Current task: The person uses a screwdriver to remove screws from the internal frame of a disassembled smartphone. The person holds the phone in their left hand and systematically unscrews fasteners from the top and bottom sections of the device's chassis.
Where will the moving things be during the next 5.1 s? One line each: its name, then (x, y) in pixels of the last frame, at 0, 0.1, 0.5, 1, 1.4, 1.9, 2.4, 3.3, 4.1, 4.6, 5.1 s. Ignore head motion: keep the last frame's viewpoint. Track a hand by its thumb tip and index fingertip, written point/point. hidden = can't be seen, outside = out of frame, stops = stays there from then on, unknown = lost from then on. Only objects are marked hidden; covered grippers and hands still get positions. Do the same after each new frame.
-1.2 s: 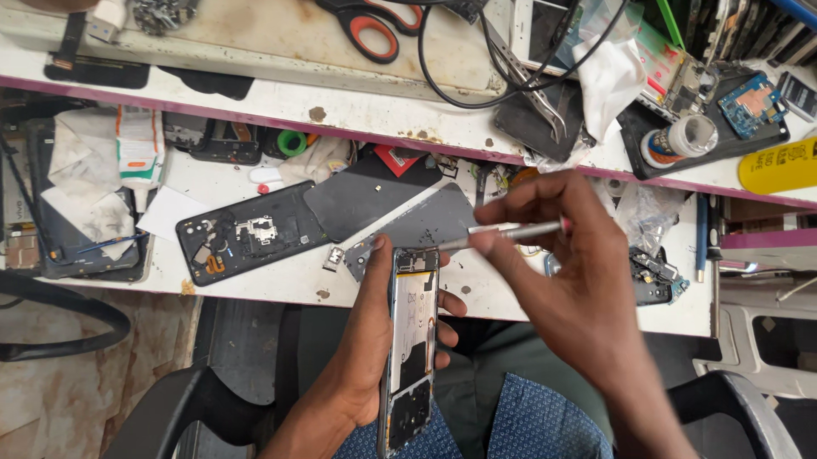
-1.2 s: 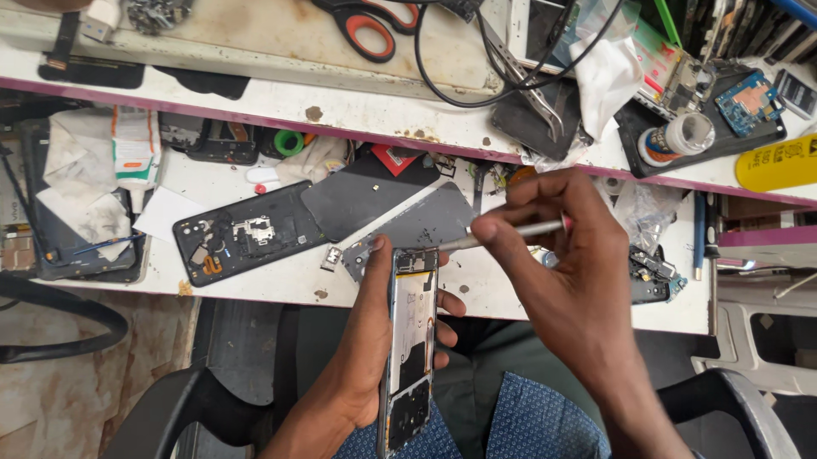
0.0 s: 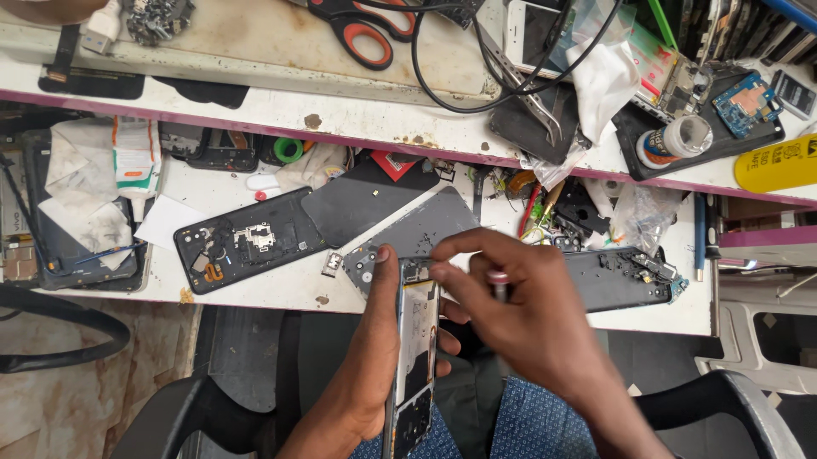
opened smartphone chassis: (414, 357) (415, 360) (416, 365) (411, 367) (407, 370) (391, 351) (411, 354) (421, 362) (418, 367) (410, 359) (407, 362)
silver screwdriver with red cap: (500, 292) (483, 299) (465, 305) (470, 307) (456, 300) (474, 280) (511, 263) (488, 285) (474, 237) (479, 245) (488, 254)
left hand: (378, 255)/(454, 292) (385, 258)/(449, 291) (386, 266)/(451, 300) (379, 265)/(447, 297) (383, 262)/(434, 302) (345, 249)/(420, 275) (350, 245)/(451, 265) (358, 252)/(460, 285) (365, 252)/(459, 294) (350, 248)/(449, 280) (362, 248)/(455, 289)
right hand: (445, 268)/(442, 252) (429, 281)/(426, 265) (426, 289)/(429, 279) (423, 286)/(425, 264) (421, 285)/(429, 271) (448, 250)/(447, 238) (582, 230)/(532, 234) (457, 273)/(484, 251) (438, 257)/(465, 213) (444, 260)/(460, 217) (466, 274)/(477, 201)

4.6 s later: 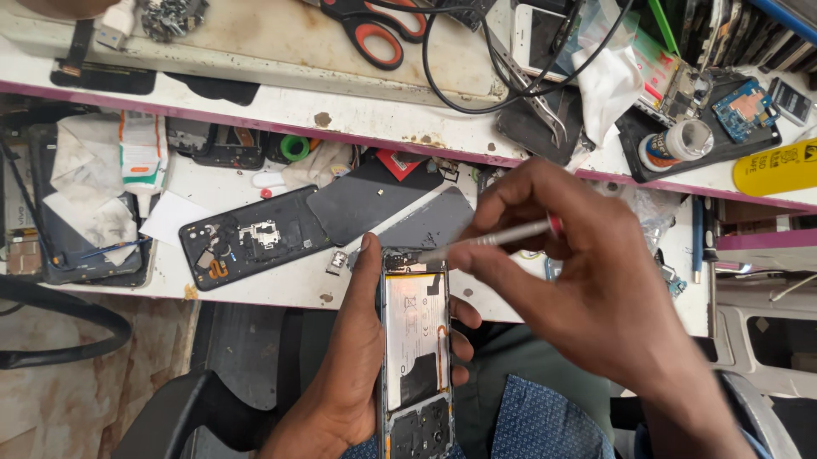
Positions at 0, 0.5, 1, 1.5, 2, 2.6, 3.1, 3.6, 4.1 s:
opened smartphone chassis: (416, 356) (413, 358) (414, 358) (419, 357) (412, 363) (414, 366) (422, 368) (429, 368) (433, 369)
silver screwdriver with red cap: (488, 241) (497, 250) (499, 264) (538, 266) (463, 315) (475, 308) (485, 307) (534, 266) (522, 275)
left hand: (357, 245)/(454, 277) (368, 245)/(460, 286) (372, 245)/(462, 289) (374, 248)/(463, 277) (392, 249)/(450, 292) (388, 270)/(425, 276) (402, 269)/(462, 292) (374, 249)/(472, 290) (378, 249)/(478, 293)
right hand: (453, 255)/(469, 213) (475, 269)/(486, 198) (489, 280)/(487, 226) (469, 265)/(472, 254) (424, 305)/(421, 288) (429, 301)/(428, 285) (444, 299)/(448, 296) (537, 263)/(590, 238) (512, 275)/(569, 251)

